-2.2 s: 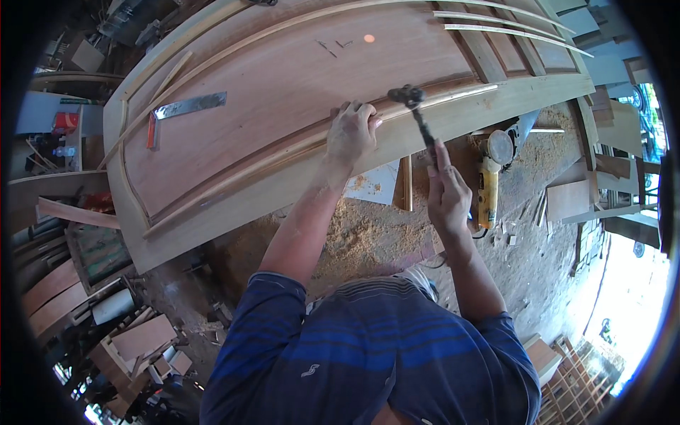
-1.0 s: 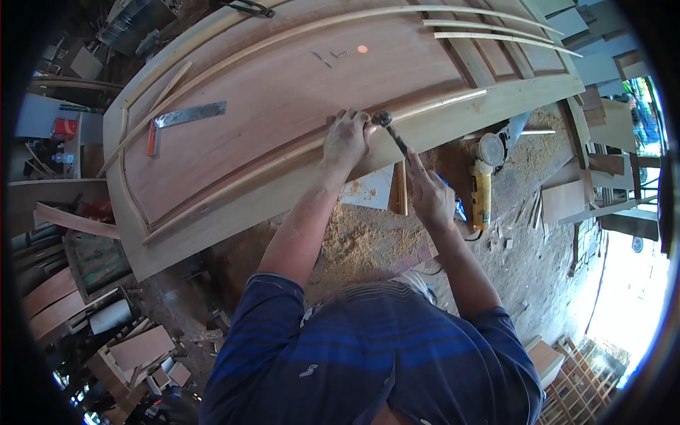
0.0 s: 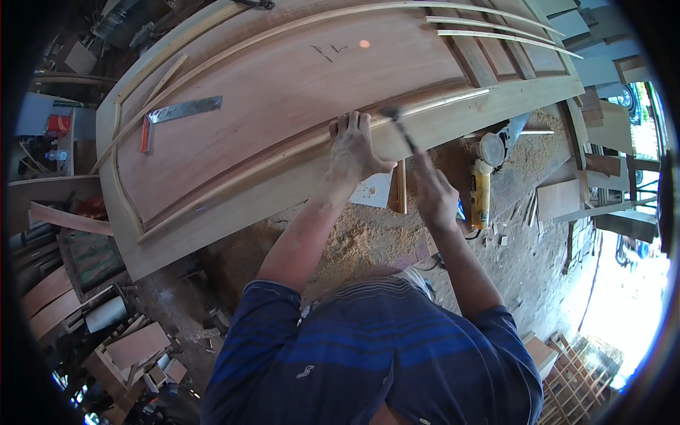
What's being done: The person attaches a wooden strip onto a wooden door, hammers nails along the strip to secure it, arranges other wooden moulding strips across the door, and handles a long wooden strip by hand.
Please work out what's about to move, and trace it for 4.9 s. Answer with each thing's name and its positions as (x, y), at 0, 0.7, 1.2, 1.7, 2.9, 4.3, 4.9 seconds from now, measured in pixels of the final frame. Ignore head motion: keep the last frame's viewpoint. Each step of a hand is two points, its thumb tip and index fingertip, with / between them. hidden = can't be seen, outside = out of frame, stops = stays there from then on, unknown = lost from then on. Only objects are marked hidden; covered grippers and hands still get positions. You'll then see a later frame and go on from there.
ball-peen hammer: (405, 134) (404, 136) (471, 185) (485, 171) (362, 216) (348, 219) (348, 219)
small nail: (327, 57) (327, 57) (327, 57) (327, 57) (327, 57) (308, 92) (280, 156)
left hand: (389, 164)/(368, 118) (390, 166)/(369, 117) (440, 140)/(418, 101) (475, 125)/(452, 88) (282, 161)/(277, 158) (279, 162)/(279, 154) (279, 164)/(276, 152)
right hand: (423, 171)/(426, 146) (418, 174)/(418, 146) (462, 218)/(476, 198) (476, 205)/(489, 186) (386, 221)/(380, 206) (305, 96)/(306, 94) (282, 155)/(275, 146)

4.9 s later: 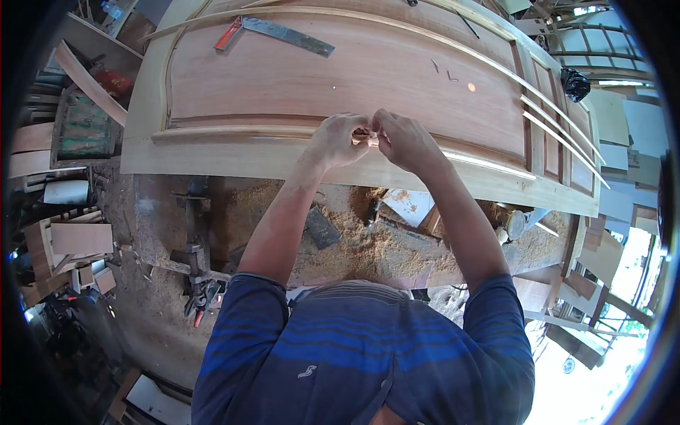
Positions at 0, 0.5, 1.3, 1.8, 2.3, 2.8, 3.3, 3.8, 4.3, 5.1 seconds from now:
ball-peen hammer: (395, 222) (395, 222) (400, 223) (419, 166) (402, 159) (414, 160) (405, 158) (398, 164) (399, 161) (411, 161)
left hand: (365, 141)/(367, 130) (371, 142)/(367, 137) (370, 140)/(365, 136) (371, 140)/(367, 136) (370, 140)/(365, 135) (371, 141)/(367, 136) (369, 140)/(366, 136) (368, 141)/(363, 136) (365, 141)/(364, 133) (371, 157)/(363, 135)
right hand: (379, 137)/(378, 124) (398, 157)/(401, 145) (413, 257)/(417, 251) (429, 209)/(438, 192) (418, 199)/(423, 171) (419, 206)/(432, 179) (419, 200)/(424, 173) (415, 204)/(420, 178) (414, 204)/(415, 178) (420, 208)/(427, 184)

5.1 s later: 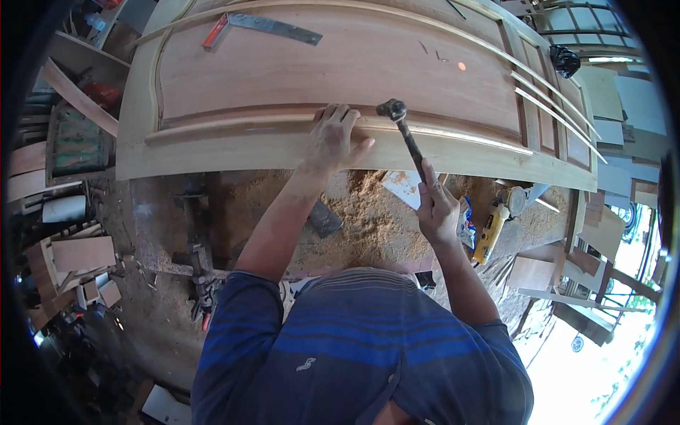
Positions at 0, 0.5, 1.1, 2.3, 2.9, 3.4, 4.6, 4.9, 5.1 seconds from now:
ball-peen hammer: (408, 138) (407, 133) (397, 137) (393, 141) (410, 143) (490, 159) (482, 112) (461, 116) (411, 153)
small nail: (443, 60) (443, 60) (443, 60) (443, 60) (443, 60) (443, 60) (343, 101) (347, 95) (344, 91)
left hand: (366, 139)/(357, 118) (363, 138)/(357, 119) (357, 125)/(358, 119) (357, 125)/(358, 120) (363, 126)/(360, 117) (444, 73)/(439, 68) (344, 102)/(344, 101) (347, 95)/(346, 96) (344, 93)/(341, 95)
right hand: (420, 186)/(425, 160) (418, 183)/(425, 154) (418, 183)/(418, 153) (410, 184)/(408, 156) (424, 183)/(429, 157) (482, 196)/(493, 179) (477, 136)/(482, 130) (469, 138)/(468, 124) (447, 164)/(444, 144)

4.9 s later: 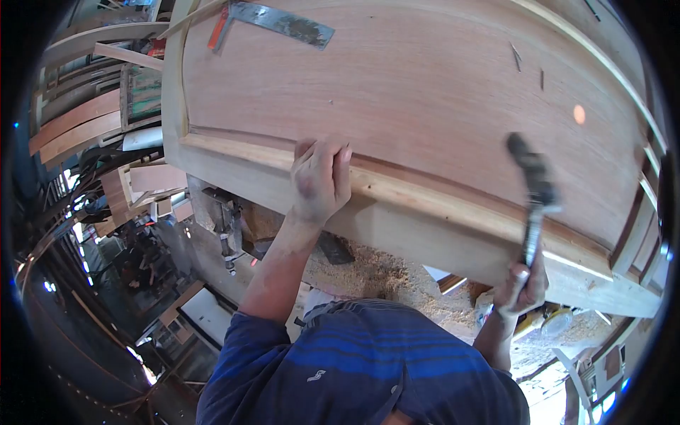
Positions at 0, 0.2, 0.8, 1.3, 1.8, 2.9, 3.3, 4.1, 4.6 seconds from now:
ball-peen hammer: (534, 218) (415, 259) (397, 244) (400, 247) (400, 238) (299, 213) (260, 190) (223, 194) (224, 189)
small nail: (347, 147) (342, 141) (343, 140) (351, 143) (345, 142) (223, 157) stops
left hand: (345, 148)/(344, 150) (340, 146)/(338, 146) (345, 144)/(340, 145) (346, 145)/(346, 147) (345, 146)/(344, 145) (224, 158)/(223, 151) (228, 158)/(222, 153) (232, 159)/(216, 147) (234, 156)/(215, 144)
right hand: (518, 268)/(538, 236) (463, 288)/(460, 275) (448, 271)/(426, 259) (450, 272)/(438, 255) (447, 265)/(440, 248) (297, 274)/(314, 248) (263, 253)/(282, 226) (239, 239)/(232, 216) (242, 236)/(236, 210)

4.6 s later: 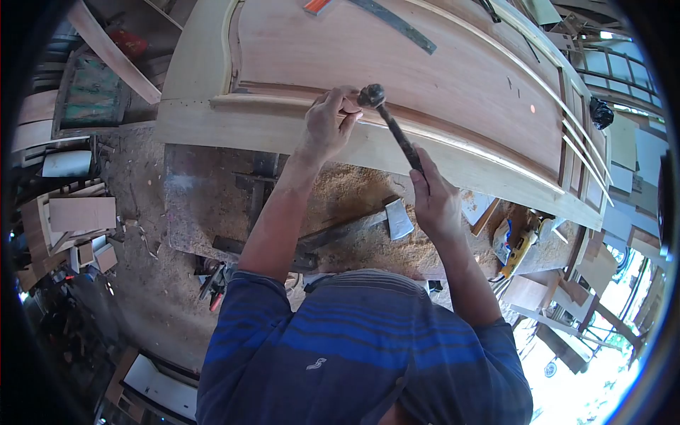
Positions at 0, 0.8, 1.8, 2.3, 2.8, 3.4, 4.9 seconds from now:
ball-peen hammer: (394, 127) (391, 131) (423, 127) (401, 129) (404, 127) (430, 121) (392, 134)
left hand: (357, 111)/(354, 90) (357, 111)/(357, 90) (342, 112)/(340, 105) stops
right hand: (415, 173)/(420, 144) (414, 174)/(419, 144) (432, 173)/(438, 147) (418, 172)/(422, 145) (419, 173)/(424, 142) (428, 178)/(441, 149) (413, 179)/(414, 146)

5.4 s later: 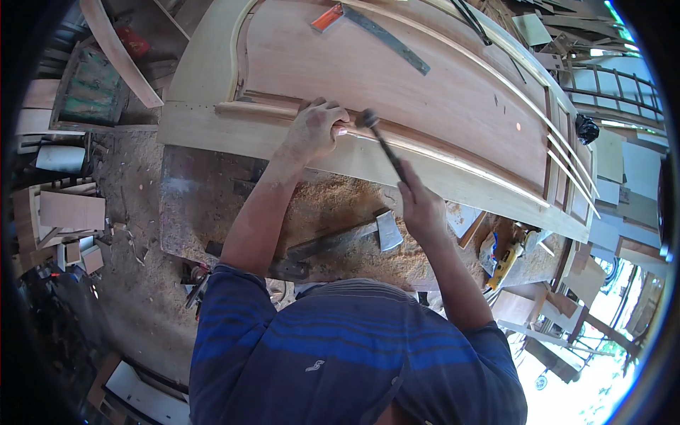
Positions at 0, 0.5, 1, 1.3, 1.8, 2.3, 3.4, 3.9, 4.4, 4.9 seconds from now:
ball-peen hammer: (387, 149) (459, 196) (478, 216) (495, 217) (512, 206) (524, 212) (505, 200) (419, 198) (345, 154) (275, 121)
small nail: (496, 101) (496, 101) (496, 101) (496, 101) (496, 101) (496, 97) (394, 184) (298, 170) (235, 151) (214, 133)
left hand: (340, 127)/(343, 121) (342, 156)/(333, 135) (402, 164)/(382, 148) (443, 176)/(421, 161) (484, 196)/(476, 183) (499, 104)/(499, 94) (398, 184)/(389, 176) (297, 179)/(289, 167) (224, 147)/(222, 145) (204, 136)/(202, 128)
right hand: (401, 185)/(403, 157) (458, 233)/(469, 212) (476, 251)/(484, 232) (491, 250)/(499, 231) (509, 234)/(512, 221) (517, 239)/(523, 227) (502, 234)/(508, 215) (420, 241)/(428, 216) (358, 197)/(365, 169) (300, 153)/(297, 123)

